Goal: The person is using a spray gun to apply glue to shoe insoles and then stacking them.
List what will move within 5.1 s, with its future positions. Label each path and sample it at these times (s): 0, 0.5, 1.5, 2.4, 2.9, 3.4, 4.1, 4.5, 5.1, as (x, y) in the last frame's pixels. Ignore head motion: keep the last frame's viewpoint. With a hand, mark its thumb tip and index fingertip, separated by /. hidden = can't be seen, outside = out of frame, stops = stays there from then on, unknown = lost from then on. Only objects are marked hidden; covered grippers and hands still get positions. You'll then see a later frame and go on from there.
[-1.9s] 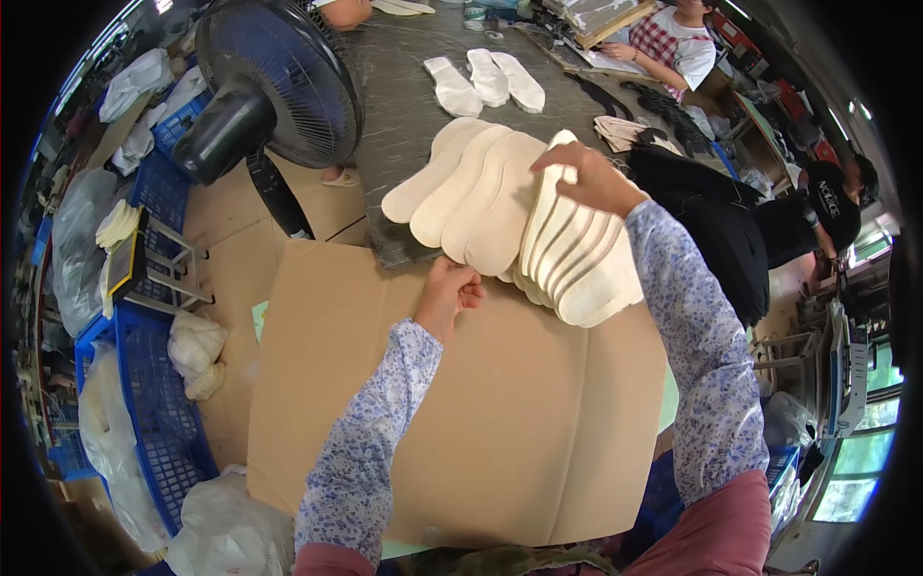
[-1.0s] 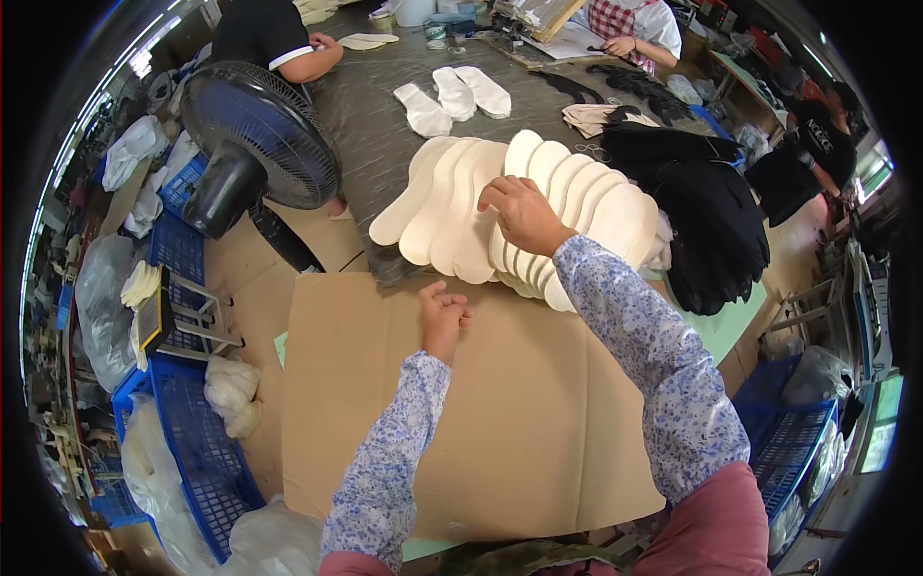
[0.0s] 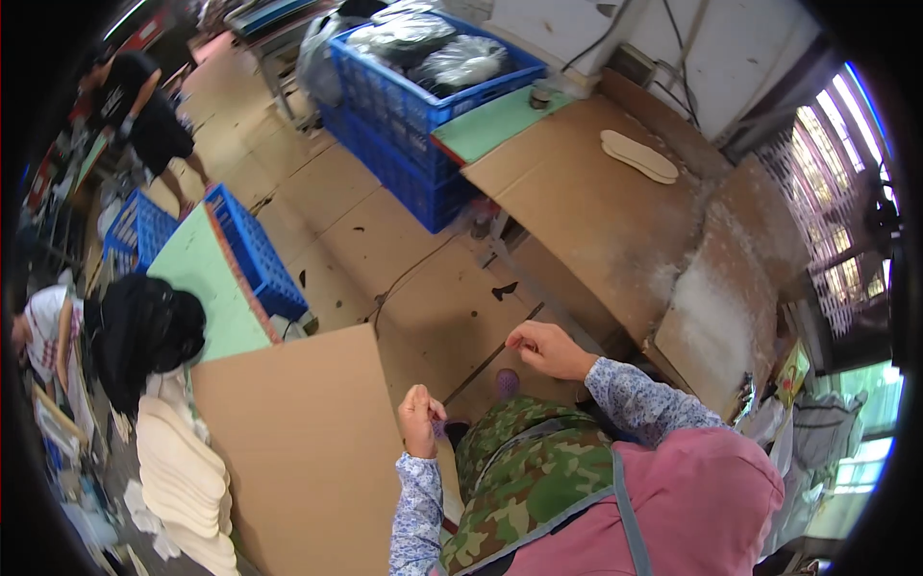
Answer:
metal glue spray gun: (746, 392) (746, 392) (746, 392) (766, 395) (760, 413) (730, 362) (731, 354) (748, 369) (739, 373)
cream shoe insole: (639, 154) (639, 154) (639, 154) (618, 180) (727, 289) (699, 338) stops
left hand: (421, 386)/(429, 403) (587, 251)/(579, 264) (557, 184)/(574, 172) (578, 168)/(575, 153) (734, 264)/(731, 259) (670, 313)/(672, 297) stops
right hand: (523, 350)/(515, 344) (649, 324)/(647, 316) (689, 371)/(689, 367) (748, 411)/(753, 405) (741, 422)/(741, 414) (719, 382)/(723, 370) (722, 372)/(725, 365) (736, 381)/(738, 379) (728, 385)/(731, 382)

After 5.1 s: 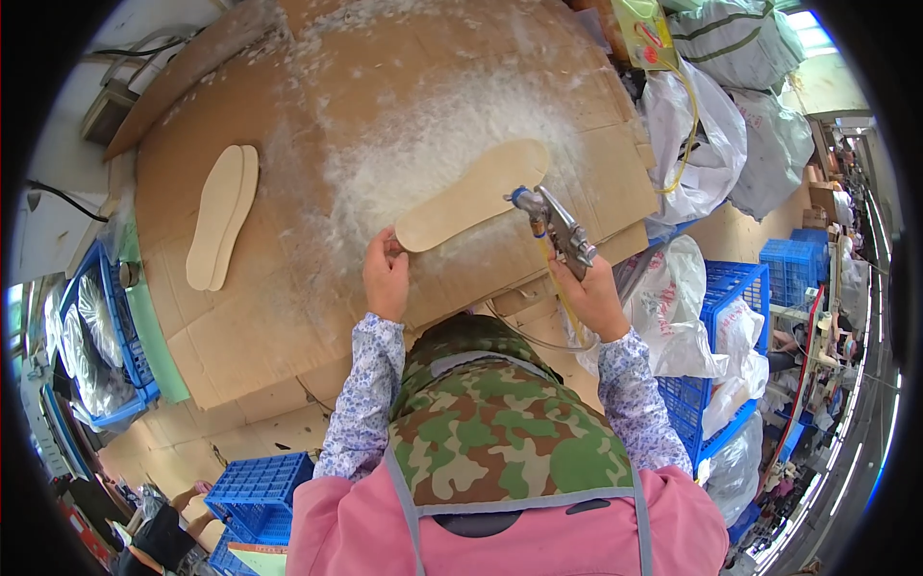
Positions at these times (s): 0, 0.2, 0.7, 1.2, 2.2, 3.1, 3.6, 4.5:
metal glue spray gun: (558, 228) (550, 228) (592, 211) (543, 254) (540, 229) (549, 224) (477, 244) (614, 288)
cream shoe insole: (473, 196) (473, 195) (474, 195) (476, 194) (477, 192) (260, 269) (258, 304) (258, 304)
cream shoe insole: (215, 216) (215, 216) (215, 216) (215, 216) (215, 216) (215, 216) (215, 216) (431, 123)
left hand: (401, 256)/(391, 231) (401, 256)/(392, 231) (400, 256)/(392, 231) (399, 256)/(393, 229) (405, 245)/(391, 225) (231, 360)/(212, 341) (215, 320)/(203, 310) (343, 167)/(344, 146)
right hand: (555, 263)/(559, 249) (552, 263)/(554, 249) (585, 245)/(587, 233) (548, 286)/(548, 272) (548, 263)/(549, 250) (566, 251)/(569, 220) (518, 264)/(520, 231) (586, 303)/(585, 287)

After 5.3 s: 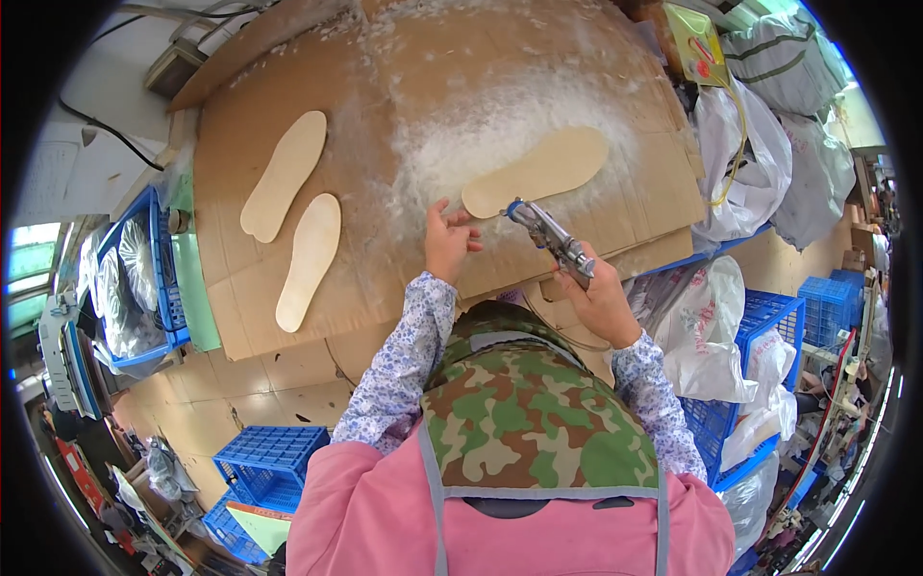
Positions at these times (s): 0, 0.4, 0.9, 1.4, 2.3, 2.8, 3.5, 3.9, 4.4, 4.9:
metal glue spray gun: (554, 239) (598, 207) (650, 183) (625, 217) (576, 225) (639, 194) (572, 250) (618, 225) (641, 221) (587, 215)
cream shoe insole: (535, 171) (536, 173) (534, 174) (536, 174) (536, 174) (536, 176) (539, 175) (536, 170) (365, 217) (327, 262)
left hand: (465, 228)/(446, 201) (465, 229)/(458, 201) (461, 231)/(457, 203) (462, 230)/(458, 202) (463, 227)/(457, 201) (463, 222)/(460, 200) (454, 212)/(457, 189) (461, 204)/(459, 185) (305, 289)/(301, 259) (287, 335)/(274, 319)
right hand: (562, 276)/(562, 251) (601, 242)/(602, 222) (642, 213)/(648, 202) (620, 247)/(627, 234) (579, 262)/(583, 244) (629, 227)/(635, 216) (577, 284)/(579, 263) (604, 270)/(603, 253) (627, 259)/(632, 231) (579, 258)/(581, 230)

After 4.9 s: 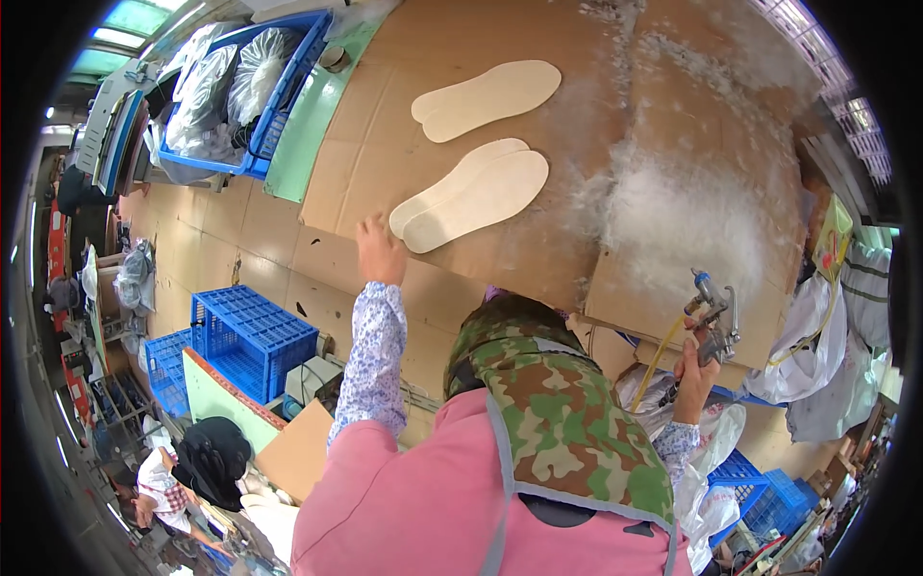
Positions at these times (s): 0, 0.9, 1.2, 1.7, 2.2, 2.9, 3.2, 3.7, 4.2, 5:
metal glue spray gun: (714, 315) (707, 354) (704, 327) (701, 332) (708, 353) (717, 364) (686, 319) (698, 305) (735, 310) (727, 335)
cream shoe insole: (450, 181) (450, 181) (468, 175) (399, 154) stops
cream shoe insole: (477, 200) (477, 200) (484, 205) (398, 169) stops
cream shoe insole: (489, 101) (489, 101) (489, 101) (489, 101) (508, 64) (704, 257) (707, 260) (702, 257) (701, 260) (694, 261)
left hand: (386, 238)/(383, 215) (454, 138)/(460, 111) (431, 191)/(435, 168) (368, 144)/(367, 120) (446, 76)/(448, 59) (626, 242)/(630, 220) (612, 251)/(611, 224) (615, 255)/(619, 233) stops
right hand: (690, 342)/(701, 323) (681, 369)/(690, 357) (677, 349)/(685, 336) (673, 350)/(689, 333) (678, 371)/(693, 358) (692, 380)/(699, 366) (676, 349)/(689, 329) (689, 336)/(698, 317) (722, 334)/(730, 324) (712, 354)/(720, 348)

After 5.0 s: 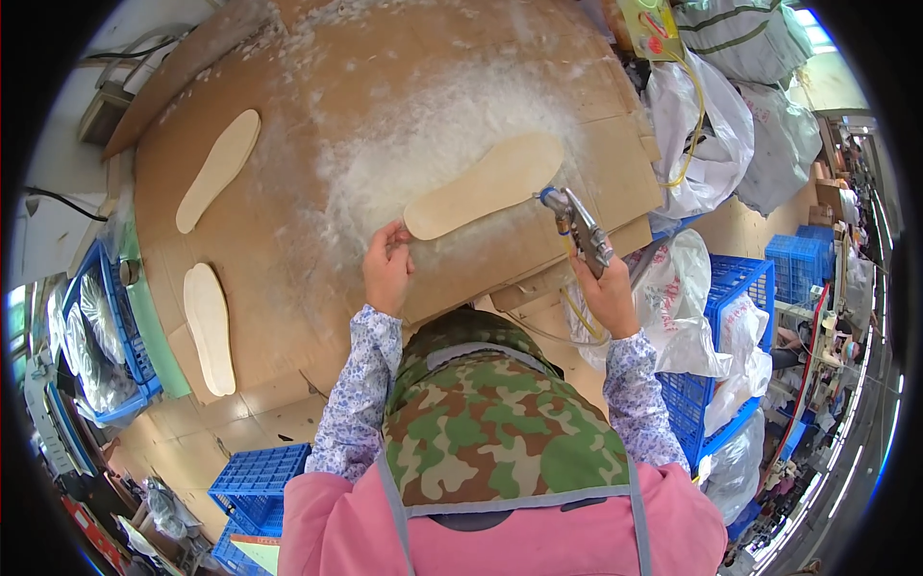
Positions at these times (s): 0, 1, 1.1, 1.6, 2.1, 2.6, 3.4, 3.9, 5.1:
metal glue spray gun: (580, 226) (534, 236) (546, 230) (570, 239) (570, 240) (486, 247) (562, 284) (599, 278) (524, 212)
cream shoe insole: (485, 186) (483, 184) (483, 186) (483, 183) (323, 245) (228, 325) stops
cream shoe insole: (219, 170) (219, 170) (219, 170) (219, 170) (219, 170) (219, 170) (218, 166) (466, 107) (482, 169)
left hand: (401, 249)/(400, 223) (403, 248)/(403, 221) (401, 248)/(401, 221) (401, 229)/(400, 213) (263, 313)/(262, 281) (238, 401)/(226, 398) (178, 213)/(164, 207) (340, 140)/(336, 125) (416, 228)/(403, 202)
right hand: (577, 257)/(583, 244) (539, 274)/(542, 252) (550, 267)/(554, 247) (568, 272)/(575, 257) (563, 283)/(564, 254) (493, 287)/(487, 260) (551, 324)/(550, 306) (584, 315)/(584, 293) (535, 250)/(531, 228)

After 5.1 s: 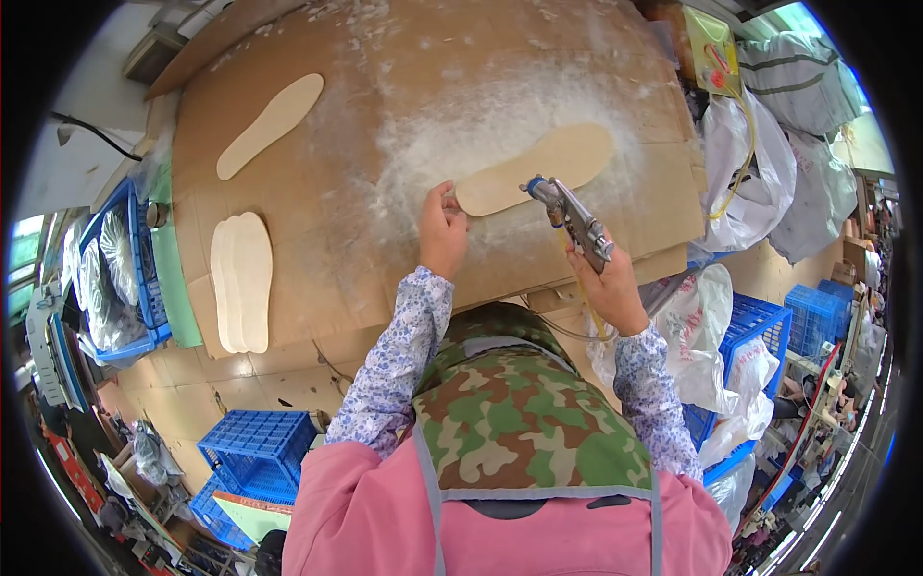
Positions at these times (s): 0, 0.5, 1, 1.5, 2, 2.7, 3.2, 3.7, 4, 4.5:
metal glue spray gun: (573, 217) (622, 191) (652, 196) (611, 233) (587, 226) (583, 250) (556, 257) (667, 246) (655, 246) (591, 236)
cream shoe insole: (534, 168) (535, 169) (532, 171) (534, 170) (533, 170) (536, 171) (540, 169) (569, 179) (385, 223) (285, 296)
left hand: (461, 215)/(452, 187) (457, 214)/(451, 190) (455, 216)/(448, 190) (455, 216)/(451, 189) (455, 217)/(452, 190) (455, 218)/(453, 190) (460, 213)/(458, 187) (491, 200)/(490, 191) (328, 297)/(314, 277) (274, 371)/(266, 364)
right hand: (577, 256)/(577, 234) (619, 225)/(623, 212) (640, 228)/(646, 217) (603, 265)/(611, 252) (587, 264)/(591, 247) (579, 284)/(586, 265) (561, 290)/(565, 269) (644, 281)/(643, 265) (641, 281)/(646, 253) (586, 273)/(586, 249)

